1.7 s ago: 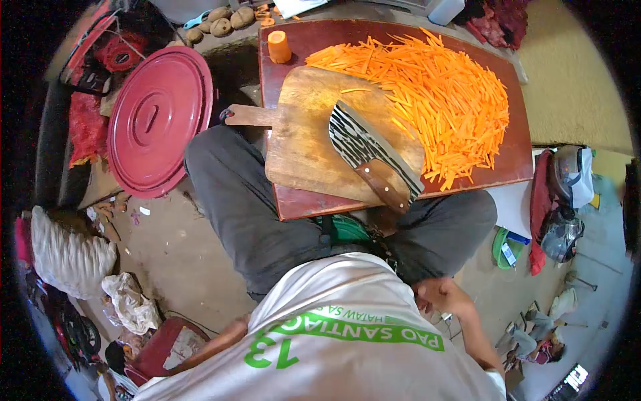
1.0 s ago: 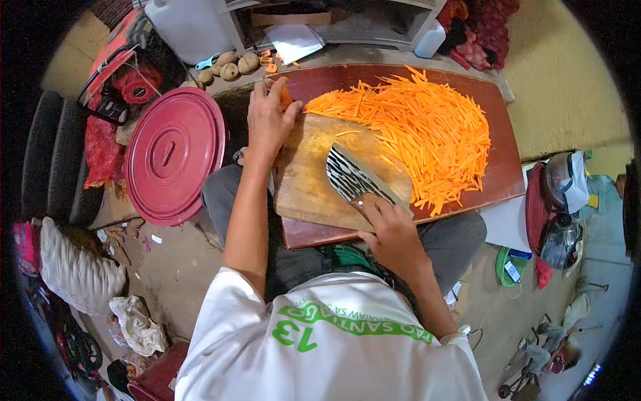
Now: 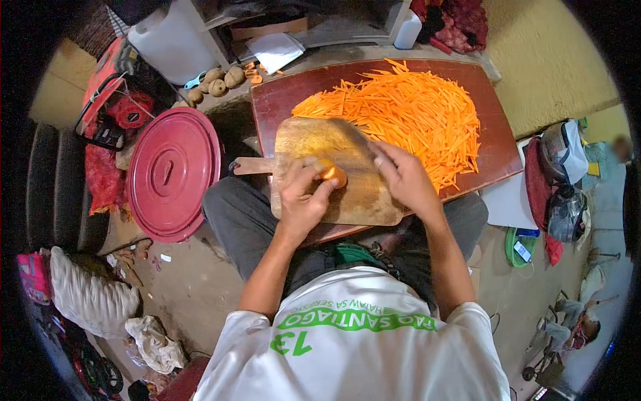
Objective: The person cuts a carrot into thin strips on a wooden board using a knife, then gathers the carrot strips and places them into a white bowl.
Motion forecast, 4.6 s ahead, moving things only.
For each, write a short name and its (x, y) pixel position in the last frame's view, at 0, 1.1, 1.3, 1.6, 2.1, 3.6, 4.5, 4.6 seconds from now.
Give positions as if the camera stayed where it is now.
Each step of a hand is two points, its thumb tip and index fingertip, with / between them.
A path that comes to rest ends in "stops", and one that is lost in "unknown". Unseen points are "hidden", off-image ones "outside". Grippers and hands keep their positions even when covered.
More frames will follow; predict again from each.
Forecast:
cleaver knife with patterned blade and wooden handle: (363, 143) (365, 174) (364, 174) (365, 174) (366, 174) (357, 160) (355, 164) (356, 166)
peeled carrot piece: (333, 175) (345, 168) (344, 167) (345, 167) (345, 168) (337, 159) stops
left hand: (331, 181)/(325, 168) (352, 176)/(350, 165) (350, 177)/(350, 165) (348, 179)/(350, 166) (343, 181)/(350, 165) (337, 171)/(337, 159) (336, 175)/(339, 162) (333, 175)/(338, 162)
right hand: (378, 162)/(376, 144) (389, 208)/(392, 170) (390, 210)/(392, 171) (390, 208)/(391, 171) (388, 208)/(390, 169) (375, 196)/(372, 166) (373, 196)/(373, 172) (369, 196)/(369, 172)

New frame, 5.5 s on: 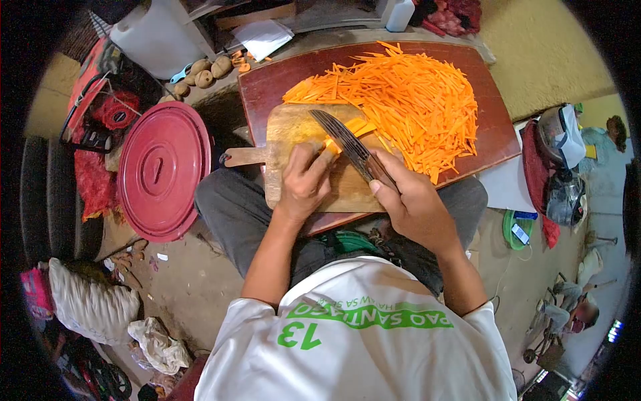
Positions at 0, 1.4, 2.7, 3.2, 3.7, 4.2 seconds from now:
right hand: (376, 183)/(372, 155) (364, 176)/(361, 151) (364, 179)/(363, 155) (362, 182)/(358, 155) (358, 176)/(353, 154) (364, 175)/(359, 154)

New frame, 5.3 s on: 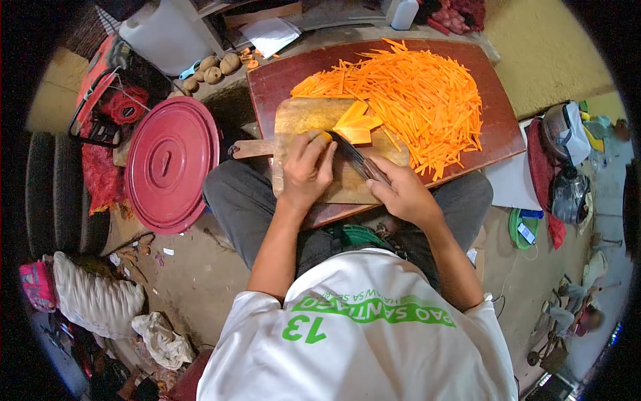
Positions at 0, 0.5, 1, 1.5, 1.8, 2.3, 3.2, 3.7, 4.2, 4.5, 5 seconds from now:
cleaver knife with patterned blade and wooden handle: (357, 160) (365, 156) (383, 174) (375, 133) (378, 156) (388, 154) (386, 170) (384, 150) (374, 172) (375, 173) (363, 158)
peeled carrot piece: (327, 137) (317, 123) (335, 160) (342, 154) (343, 152) (343, 153) (353, 160) (355, 162) stops
bunch of flat carrot slices: (356, 124) (356, 124) (360, 123) (345, 106) (345, 110) (345, 108) (339, 101) stops
left hand: (331, 146)/(327, 137) (313, 133)/(308, 123) (322, 177)/(332, 158) (339, 183)/(344, 165) (332, 164)/(333, 150) (327, 141)/(329, 127) (343, 167)/(345, 153) (349, 171)/(349, 158) (348, 175)/(353, 157) (350, 174)/(353, 158) (353, 173)/(356, 160)
right hand: (370, 183)/(362, 159) (384, 187)/(380, 168) (408, 200)/(402, 183) (394, 157)/(389, 139) (402, 184)/(393, 169) (408, 177)/(405, 166) (400, 201)/(399, 185) (397, 181)/(396, 162) (386, 200)/(385, 174) (387, 203)/(386, 182) (375, 183)/(375, 164)

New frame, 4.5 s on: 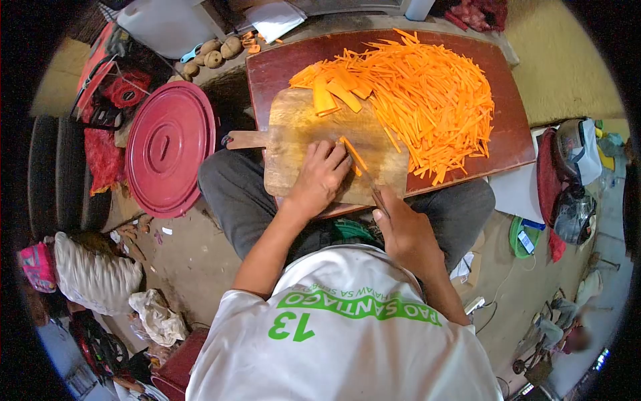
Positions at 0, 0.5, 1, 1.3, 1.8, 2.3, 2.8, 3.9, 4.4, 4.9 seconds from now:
cleaver knife with patterned blade and wooden handle: (368, 176) (356, 159) (360, 179) (353, 162) (353, 163) (365, 180) (360, 179) (348, 161) (343, 154) (344, 155)
peeled carrot piece: (354, 160) (354, 161) (356, 172) (353, 168) (348, 162) (357, 173) (356, 173) (349, 168) (346, 162) (348, 168)
left hand: (343, 173)/(348, 158) (346, 173)/(351, 159) (349, 188)/(353, 174) (350, 186)/(355, 173) (349, 188)/(355, 172) (348, 187)/(351, 171) (348, 186)/(351, 170) (347, 186)/(350, 171) stops
right hand: (377, 210)/(379, 187) (366, 188)/(369, 166) (371, 212)/(374, 191) (366, 200)/(368, 179) (364, 197)/(368, 179) (371, 206)/(375, 189) (366, 205)/(370, 190) (359, 190)/(363, 178) (354, 185)/(357, 171) (359, 186)/(360, 171)

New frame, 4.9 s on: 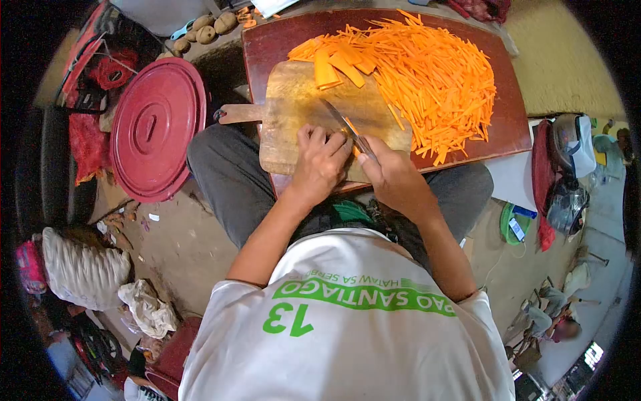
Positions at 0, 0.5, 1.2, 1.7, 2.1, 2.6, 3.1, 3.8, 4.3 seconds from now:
cleaver knife with patterned blade and wooden handle: (349, 129) (346, 126) (360, 147) (358, 146) (347, 133) (349, 135) (349, 140) (361, 130) (378, 144)
peeled carrot piece: (351, 143) (350, 144) (353, 151) (353, 153) (352, 149) (351, 149) (348, 148) (353, 141) (370, 127)
left hand: (344, 161)/(350, 144) (344, 163)/(349, 144) (339, 162)/(345, 141) (339, 163)/(344, 142) (338, 162)/(344, 142) (338, 162)/(341, 142) (336, 158)/(340, 145) (334, 143)/(333, 137) (332, 145)/(331, 142)
right hand: (364, 162)/(365, 146) (362, 157)/(364, 148) (377, 177)/(375, 161) (376, 177)/(372, 164) (363, 163)/(361, 149) (366, 167)/(365, 154) (366, 168)/(363, 156) (377, 163)/(370, 145) (392, 170)/(389, 156)

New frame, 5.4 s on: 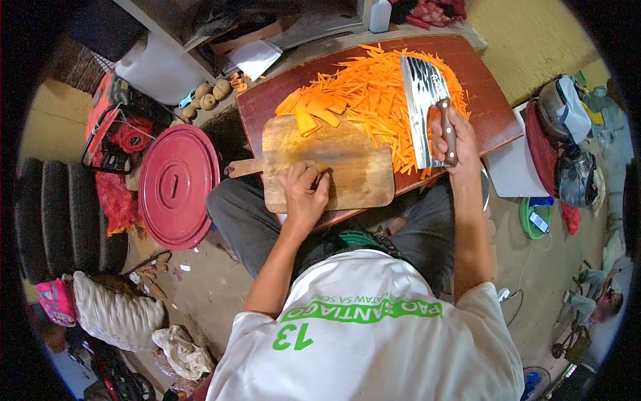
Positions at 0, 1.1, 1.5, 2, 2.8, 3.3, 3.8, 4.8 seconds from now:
cleaver knife with patterned blade and wooden handle: (426, 105) (401, 172) (394, 171) (368, 170) (380, 146) (381, 156) (381, 156) (374, 160)
bunch of flat carrot slices: (317, 113) (318, 118) (317, 118) (326, 105) stops
left hand: (326, 176)/(323, 173) (386, 148)/(385, 124) (378, 146)/(384, 120) (335, 114)/(330, 91) (337, 114)/(327, 96) (338, 112)/(329, 88) (338, 113)/(328, 87) (334, 120)/(331, 90)
right hand: (448, 109)/(434, 110) (401, 197)/(395, 172) (397, 197)/(391, 172) (389, 195)/(388, 177) (396, 170)/(395, 155) (394, 182)/(394, 163) (396, 180)/(396, 163) (389, 185)/(388, 168)

